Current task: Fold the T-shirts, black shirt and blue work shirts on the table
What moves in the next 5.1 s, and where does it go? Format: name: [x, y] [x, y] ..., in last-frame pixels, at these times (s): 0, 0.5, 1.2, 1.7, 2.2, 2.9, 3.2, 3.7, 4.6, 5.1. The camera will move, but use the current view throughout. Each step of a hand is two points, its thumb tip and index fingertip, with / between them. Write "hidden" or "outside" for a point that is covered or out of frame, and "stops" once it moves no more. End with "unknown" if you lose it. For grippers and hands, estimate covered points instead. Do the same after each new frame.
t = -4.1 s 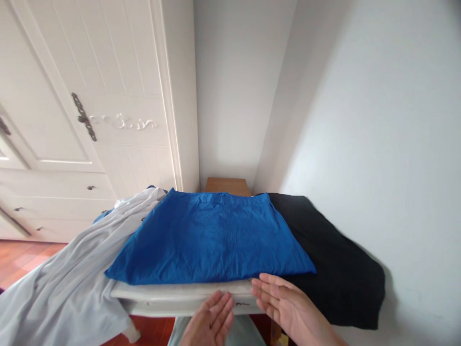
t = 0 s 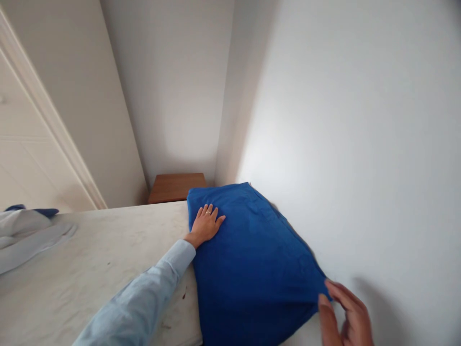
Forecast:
folded blue shirt: [249, 261] [240, 297] stops
white CHINA T-shirt: [27, 238] [27, 238] [27, 238] outside hidden outside outside outside [62, 341] [72, 325]
left hand: [224, 217]/[217, 207] [211, 231]/[207, 218] [138, 287]/[147, 259] outside unknown
right hand: [319, 297]/[326, 283] [275, 250]/[277, 235] unknown

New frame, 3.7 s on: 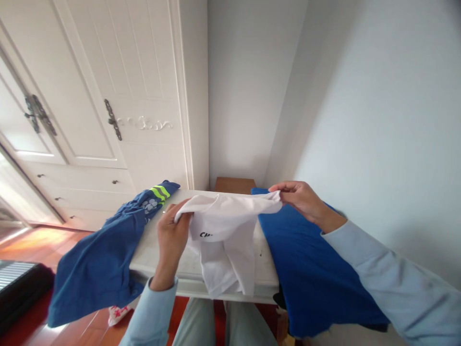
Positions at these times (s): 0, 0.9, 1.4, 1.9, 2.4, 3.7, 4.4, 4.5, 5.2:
white CHINA T-shirt: [225, 235] [223, 229] [223, 226] [233, 252] [226, 256] [229, 247] stops

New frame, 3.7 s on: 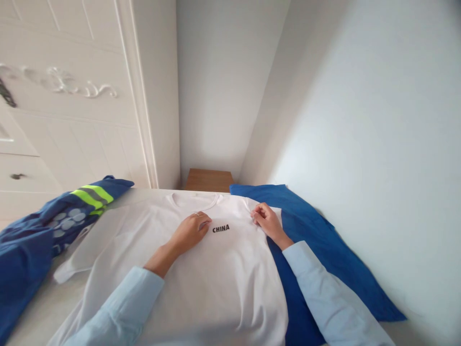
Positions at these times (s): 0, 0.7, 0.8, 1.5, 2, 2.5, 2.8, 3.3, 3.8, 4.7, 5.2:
left hand: [209, 222]/[213, 223] [209, 222]/[212, 225] [209, 222]/[212, 225] [209, 222]/[212, 225] [209, 222]/[212, 225] [210, 222]/[212, 225] [209, 222]/[212, 226] [208, 222]/[212, 225] [207, 224]/[212, 226] [198, 225]/[209, 228] [194, 223]/[195, 228]

